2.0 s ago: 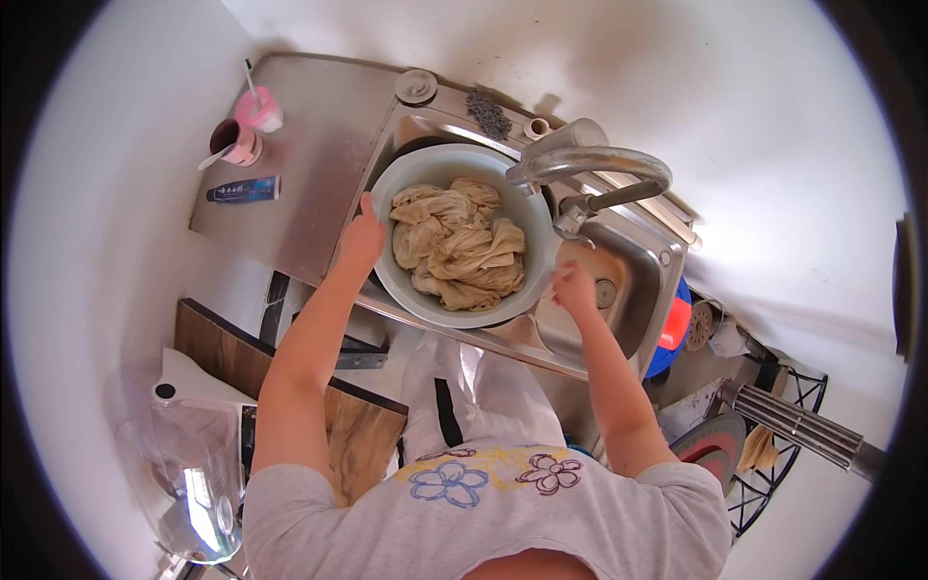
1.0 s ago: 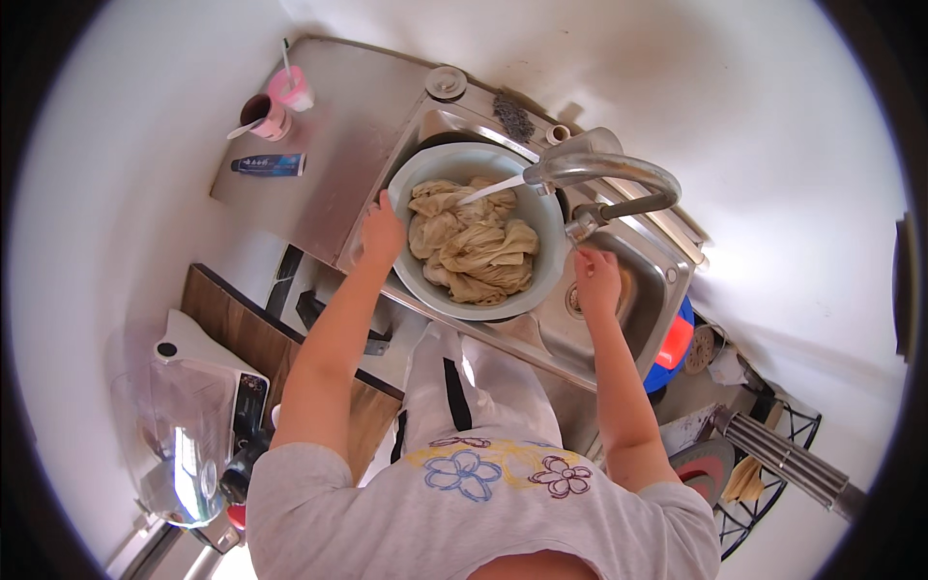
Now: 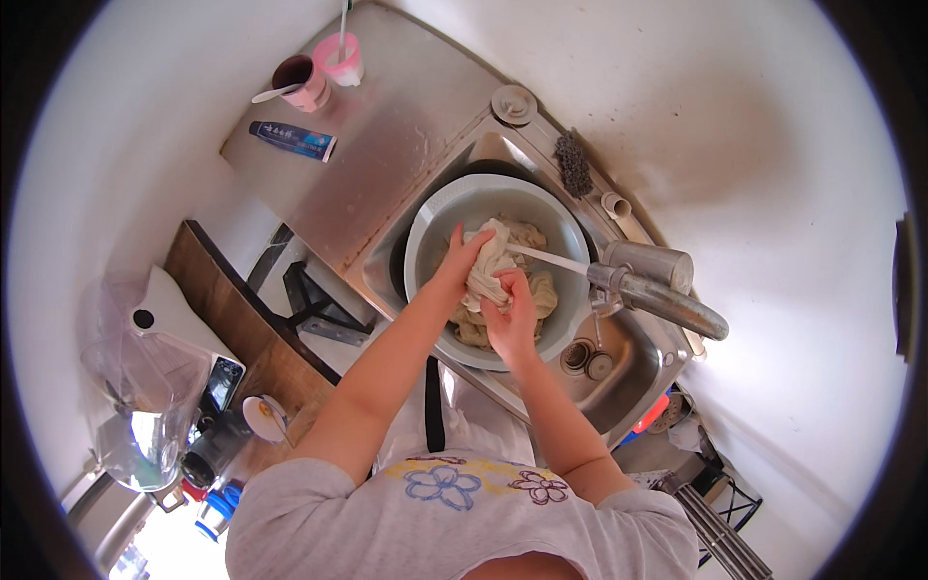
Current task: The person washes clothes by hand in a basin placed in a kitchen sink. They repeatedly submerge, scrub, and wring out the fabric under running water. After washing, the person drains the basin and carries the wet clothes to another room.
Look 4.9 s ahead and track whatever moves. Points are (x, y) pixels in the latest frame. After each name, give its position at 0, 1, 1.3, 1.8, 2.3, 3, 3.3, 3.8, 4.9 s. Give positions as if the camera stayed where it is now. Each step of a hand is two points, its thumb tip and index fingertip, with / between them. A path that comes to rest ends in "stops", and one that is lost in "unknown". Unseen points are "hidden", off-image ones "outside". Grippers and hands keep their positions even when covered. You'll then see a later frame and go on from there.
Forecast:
cream garment: (490, 264) (492, 283) (492, 292) (492, 245) (492, 241) (487, 253) (490, 247) (493, 255) (495, 267)
left hand: (480, 232)/(464, 228) (475, 265)/(478, 262) (481, 306)/(494, 295) (488, 254)/(492, 226) (478, 244)/(473, 232) (477, 247)/(472, 247) (475, 232)/(471, 240) (473, 232)/(463, 222) (492, 249)/(485, 242)
right hand: (490, 296)/(498, 277) (517, 275)/(515, 245) (509, 286)/(495, 259) (505, 252)/(507, 221) (504, 243)/(507, 223) (482, 268)/(494, 243) (486, 245)/(500, 239) (500, 274)/(503, 250) (515, 245)/(500, 246)

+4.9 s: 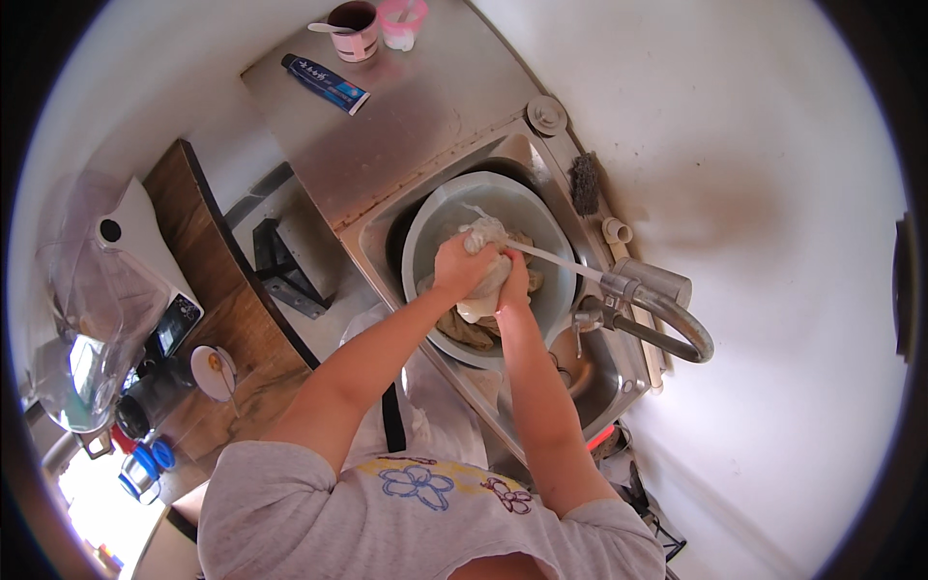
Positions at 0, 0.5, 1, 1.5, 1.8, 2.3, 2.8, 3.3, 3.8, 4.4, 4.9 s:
cream garment: (487, 261) (495, 238) (486, 253) (488, 245) (489, 237) (480, 238) (498, 243) (477, 258) (482, 244) (476, 232) (483, 233)
left hand: (491, 243)/(482, 235) (478, 235)/(444, 223) (481, 237)/(491, 233) (492, 242)/(481, 241) (467, 242)/(453, 215) (465, 263)/(465, 237) (482, 229)/(472, 215) (471, 243)/(482, 233) (481, 234)/(488, 232) (468, 261)/(466, 235) (481, 239)/(471, 222)
right hand: (511, 245)/(494, 243) (514, 246)/(521, 232) (470, 283)/(502, 251) (505, 244)/(495, 240) (520, 223)/(527, 216) (482, 255)/(490, 228) (507, 263)/(502, 255) (466, 285)/(484, 254) (477, 259)/(491, 259) (483, 257)/(482, 233) (486, 241)/(497, 228)

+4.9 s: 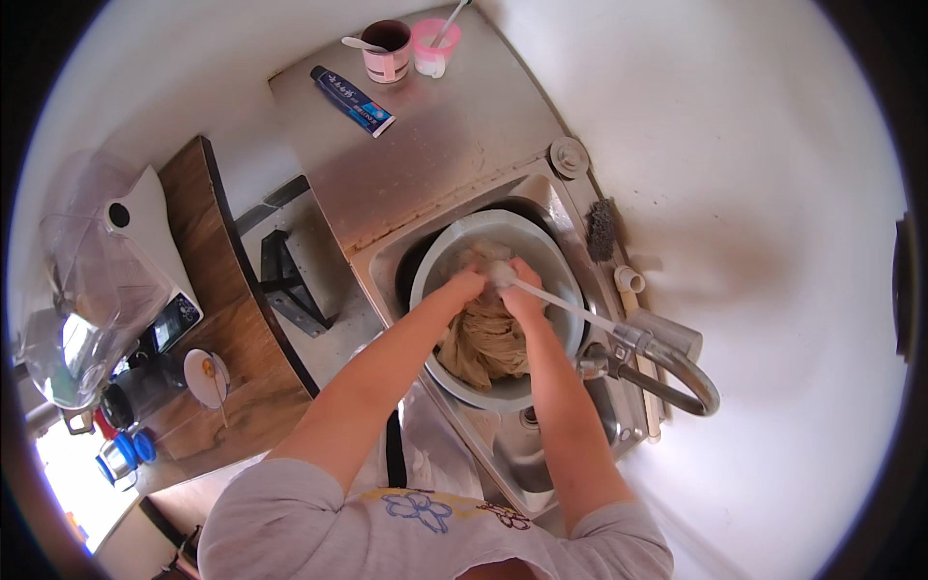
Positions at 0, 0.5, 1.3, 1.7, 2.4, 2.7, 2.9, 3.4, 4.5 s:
cream garment: (493, 271) (506, 313) (498, 302) (498, 273) (488, 268) (481, 290) (479, 302) (496, 282) (492, 270)
left hand: (491, 277)/(481, 259) (482, 286)/(486, 275) (506, 285)/(501, 281) (485, 288)/(470, 259) (472, 282)/(469, 263) (478, 257)/(465, 258) (468, 275)/(470, 264) (497, 275)/(500, 269) (482, 283)/(487, 265)
right hand: (496, 280)/(508, 267) (525, 328)/(553, 299) (522, 287)/(513, 274) (518, 271)/(528, 270) (499, 275)/(506, 261) (484, 324)/(485, 316) (496, 335)/(503, 317) (496, 284)/(517, 264) (498, 283)/(505, 264)

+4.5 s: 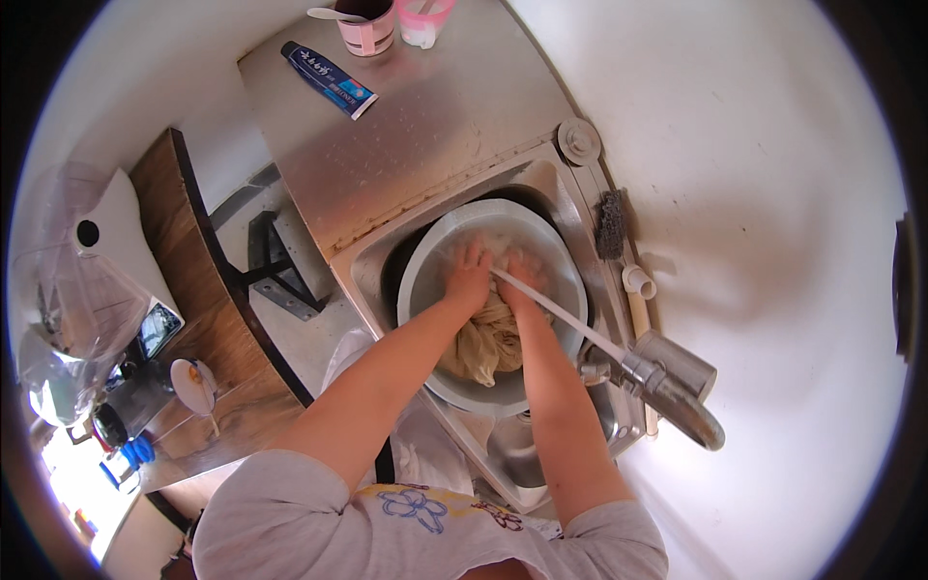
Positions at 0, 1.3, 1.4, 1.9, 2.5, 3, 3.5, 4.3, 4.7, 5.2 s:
cream garment: (493, 258) (534, 363) (531, 366) (533, 412) (531, 413) (535, 377) (518, 329) (495, 285) (496, 265) (495, 257)
left hand: (482, 272)/(487, 253) (556, 284)/(557, 270) (559, 293)/(558, 284) (538, 341)/(540, 307) (581, 357)/(572, 353) (566, 347)/(565, 313) (479, 224)/(496, 200) (475, 287)/(481, 262) (478, 269)/(476, 257) (475, 258)/(472, 250)
right hand: (499, 272)/(507, 252) (525, 363)/(549, 345) (519, 357)/(562, 336) (570, 362)/(561, 350) (534, 357)/(582, 344) (577, 324)/(557, 306) (560, 343)/(575, 306) (504, 291)/(506, 267) (496, 274)/(498, 267) (514, 250)/(510, 257)

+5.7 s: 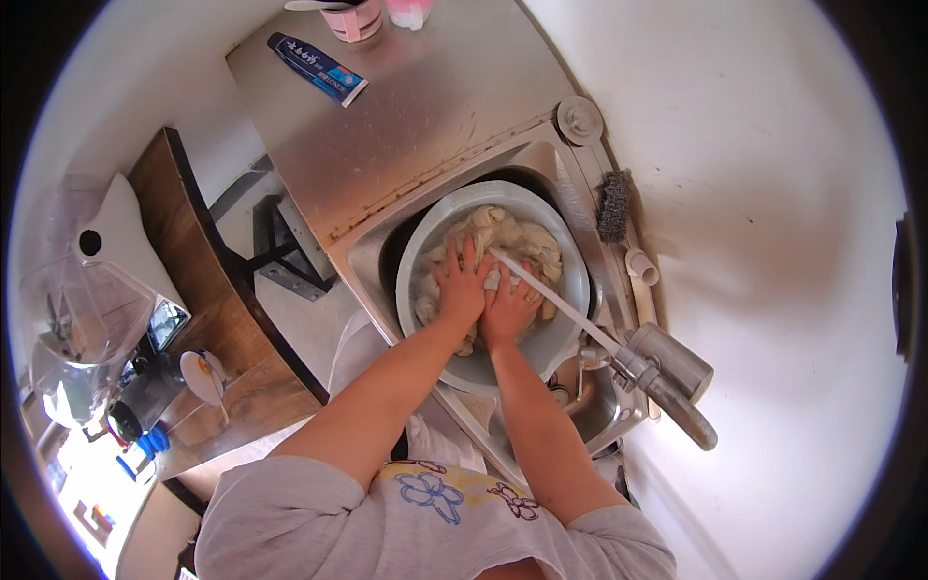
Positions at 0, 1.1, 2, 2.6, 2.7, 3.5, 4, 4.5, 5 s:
beige garment: (483, 300) (480, 301) (481, 289) (495, 272) (496, 268) (495, 278) (516, 328) (610, 468) (506, 264)
left hand: (491, 281)/(488, 253) (480, 303)/(482, 271) (462, 287)/(475, 266) (486, 268)/(499, 241) (485, 266)/(500, 241) (479, 273)/(491, 260) (497, 296)/(519, 258) (656, 386)/(675, 316) (475, 260)/(491, 217)
right hand: (495, 285)/(505, 266) (484, 294)/(492, 281) (486, 292)/(501, 273) (520, 289)/(538, 269) (511, 284)/(528, 263) (490, 284)/(515, 254) (549, 324)/(555, 302) (474, 347)/(577, 289) (521, 280)/(550, 257)

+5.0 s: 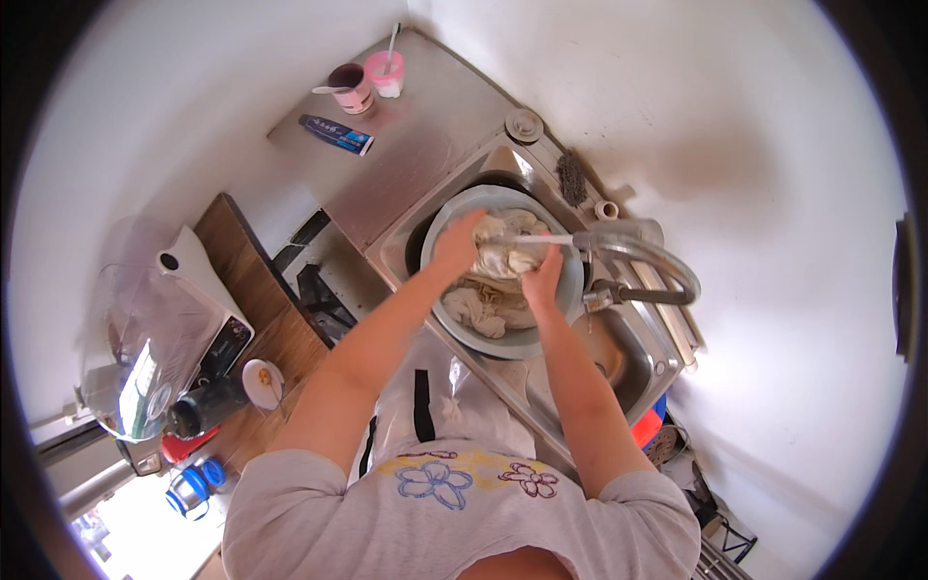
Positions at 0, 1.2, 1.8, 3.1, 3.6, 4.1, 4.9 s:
beige garment: (506, 245) (511, 264) (501, 273) (503, 255) (515, 244) (509, 263) (496, 272)
left hand: (481, 246)/(485, 212) (496, 253)/(475, 247) (473, 256)/(473, 259) (478, 237)/(511, 251) (517, 248)/(503, 222) (521, 304)/(538, 297) (506, 306)/(514, 295)
right hand: (525, 261)/(543, 237) (525, 269)/(516, 245) (530, 289)/(523, 264) (512, 252)/(512, 229) (542, 232)/(523, 224) (504, 245)/(498, 250) (489, 250)/(481, 262)

